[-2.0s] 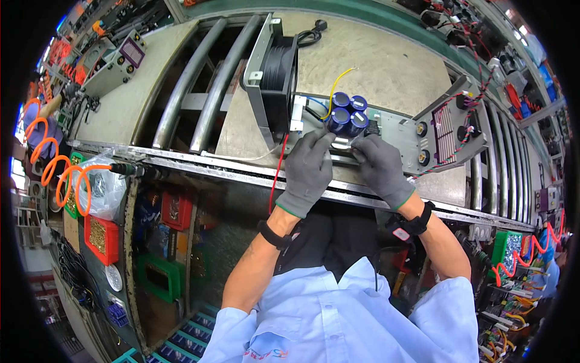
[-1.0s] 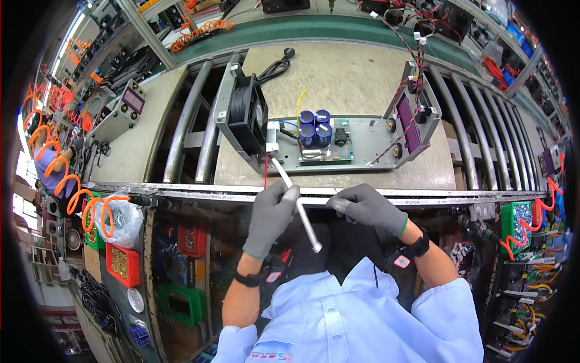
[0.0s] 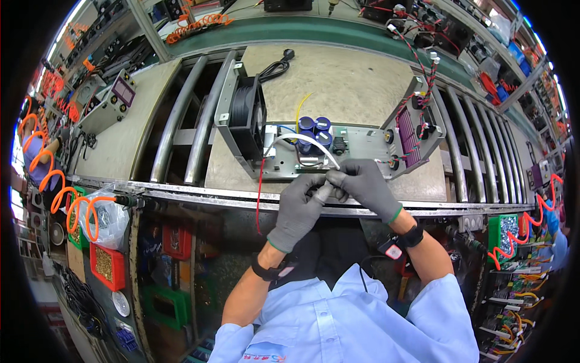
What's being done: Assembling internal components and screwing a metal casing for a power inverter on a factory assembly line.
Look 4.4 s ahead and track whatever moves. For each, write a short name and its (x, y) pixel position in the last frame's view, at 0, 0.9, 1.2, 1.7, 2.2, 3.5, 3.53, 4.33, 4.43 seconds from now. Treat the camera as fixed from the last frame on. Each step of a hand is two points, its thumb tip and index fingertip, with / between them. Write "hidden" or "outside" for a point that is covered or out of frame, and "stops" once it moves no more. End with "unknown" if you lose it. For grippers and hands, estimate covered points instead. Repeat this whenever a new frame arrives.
white sleeved wire: (304, 138) (306, 132) (304, 126) (299, 125) (304, 128) stops
red wire: (259, 195) (259, 195) (262, 196) (266, 196) (298, 202) (309, 147) (309, 145) (318, 147) (318, 147)
left hand: (323, 185)/(321, 179) (295, 165)/(291, 141) (289, 180)/(285, 158) (270, 210)/(266, 210) (299, 195)/(299, 204) (311, 183)/(308, 176) (311, 183)/(308, 176) (289, 177)/(283, 169) (288, 175)/(280, 169)
right hand: (331, 173)/(332, 181) (332, 161)/(333, 157) (328, 162)/(334, 161) (318, 165)/(340, 167) (333, 224)/(339, 217) (344, 151)/(346, 150) (344, 151)/(346, 150) (432, 265)/(430, 264) (437, 269)/(437, 268)

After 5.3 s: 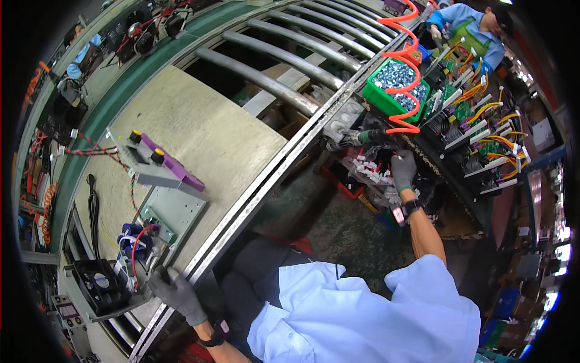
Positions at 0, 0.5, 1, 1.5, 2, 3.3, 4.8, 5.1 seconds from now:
black sleeved cable with white connectors: (397, 156) (421, 86) (55, 154) (140, 130) (126, 147) (120, 153) (131, 184) (131, 184)
left hand: (168, 271)/(160, 269) (186, 262)/(171, 263) (186, 258)/(175, 256) (185, 263)/(177, 261) (187, 264)/(178, 264) (190, 262)/(179, 262) (156, 247)/(135, 247) (161, 240)/(133, 241)
right hand: (395, 154)/(398, 153) (442, 48)/(422, 44) (104, 193)/(104, 190) (161, 193)/(168, 191) (156, 214)/(161, 204) (151, 213)/(158, 215) (133, 237)/(133, 229) (127, 233)/(130, 227)

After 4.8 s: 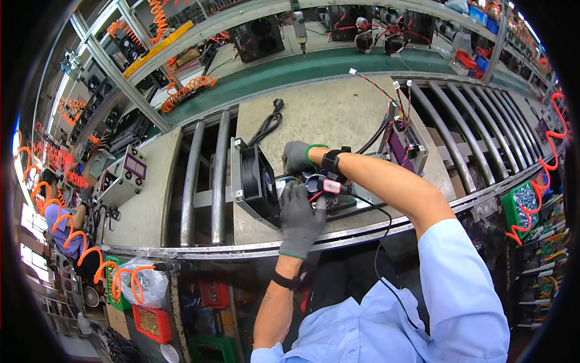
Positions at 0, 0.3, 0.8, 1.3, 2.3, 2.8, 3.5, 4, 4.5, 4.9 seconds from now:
green circuit board assembly: hidden hidden hidden hidden (537, 300) (536, 299) hidden (444, 261) (438, 121) (411, 157)
left hand: (323, 198)/(304, 184) (329, 196)/(302, 178) (328, 197)/(303, 188) (336, 185)/(330, 169) (314, 143)/(307, 129) (308, 161)/(302, 144) (468, 299)/(477, 276) (430, 302)/(425, 242) (388, 232)/(358, 207) (367, 306)/(261, 308)
right hand: (289, 174)/(292, 169) (291, 168)/(293, 166) (316, 153)/(315, 152) (368, 279)/(364, 272) unknown

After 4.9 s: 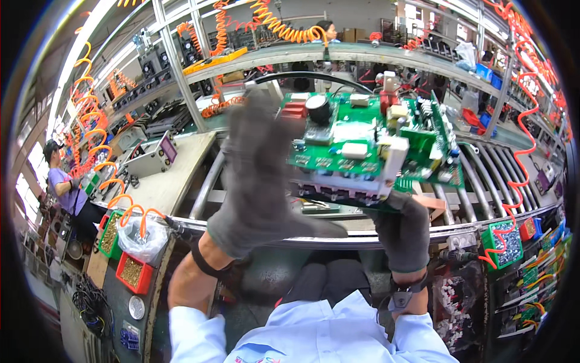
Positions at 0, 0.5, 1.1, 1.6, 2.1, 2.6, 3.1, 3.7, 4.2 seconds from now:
green circuit board assembly: (362, 145) (348, 141) (314, 171) (265, 137) (288, 142) (319, 139) (337, 156) (337, 165) (343, 165)
red and black twisted wires: (372, 132) (372, 132) (372, 132) (372, 132) (352, 155) (403, 137) (402, 140) (399, 143) (386, 131)
left hand: (322, 217)/(276, 121) (249, 218)/(303, 196) (260, 193)/(282, 178) (247, 180)/(236, 163) (259, 181)/(249, 165) (275, 156)/(291, 150) (313, 166)/(314, 167) (322, 171)/(318, 173) (332, 162)/(329, 176)
right hand: (398, 198)/(385, 193) (402, 199)/(387, 192) (349, 205)/(345, 179) (377, 163)/(382, 115) (363, 162)/(360, 155) (402, 131)/(396, 128) (405, 132)/(400, 129) (406, 133)/(402, 132) (375, 143)/(391, 108)

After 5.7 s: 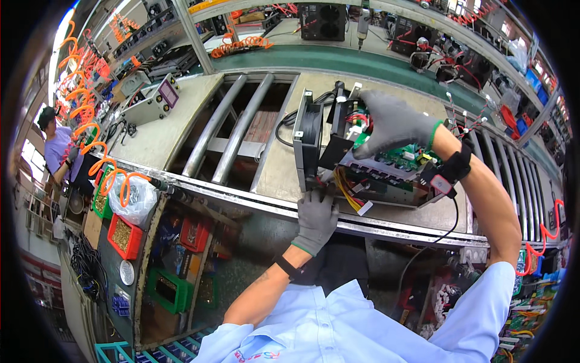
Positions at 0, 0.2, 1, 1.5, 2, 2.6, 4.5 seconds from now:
green circuit board assembly: (390, 152) (391, 153) (406, 161) (404, 157) (402, 153) (403, 155) (362, 141)
left hand: (337, 207)/(333, 187) (344, 210)/(339, 196) (344, 198)/(341, 198) (344, 196)/(343, 195) (349, 194)/(342, 193) (344, 194)/(338, 189) (295, 172)/(289, 155)
right hand: (359, 152)/(358, 96) (364, 155)/(362, 99) (385, 166)/(382, 110) (388, 156)/(380, 105) (386, 146)/(372, 112) (388, 152)/(388, 128) (353, 323)/(356, 306)

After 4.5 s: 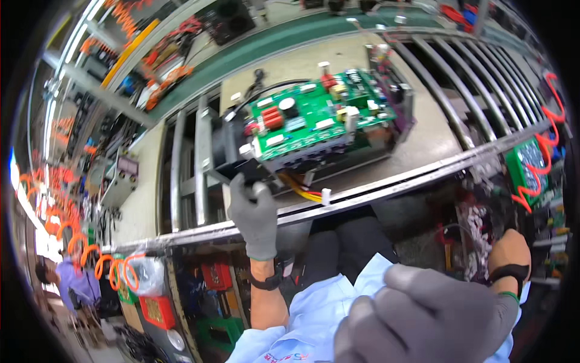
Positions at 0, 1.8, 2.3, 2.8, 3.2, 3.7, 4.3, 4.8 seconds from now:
pneumatic angle wrench: (159, 251) (171, 256) (188, 267) (209, 279) (310, 273) (345, 221) (356, 229) (359, 230)
small metal bolt: hidden hidden hidden hidden (390, 159) (391, 186) (385, 179) (387, 169)
left hand: (257, 184)/(243, 171) (174, 256)/(180, 248) (170, 239)/(173, 235) (194, 282)/(196, 277) (282, 274)/(308, 265) (330, 233)/(335, 227) (345, 237)/(346, 230) (359, 233)/(360, 228)

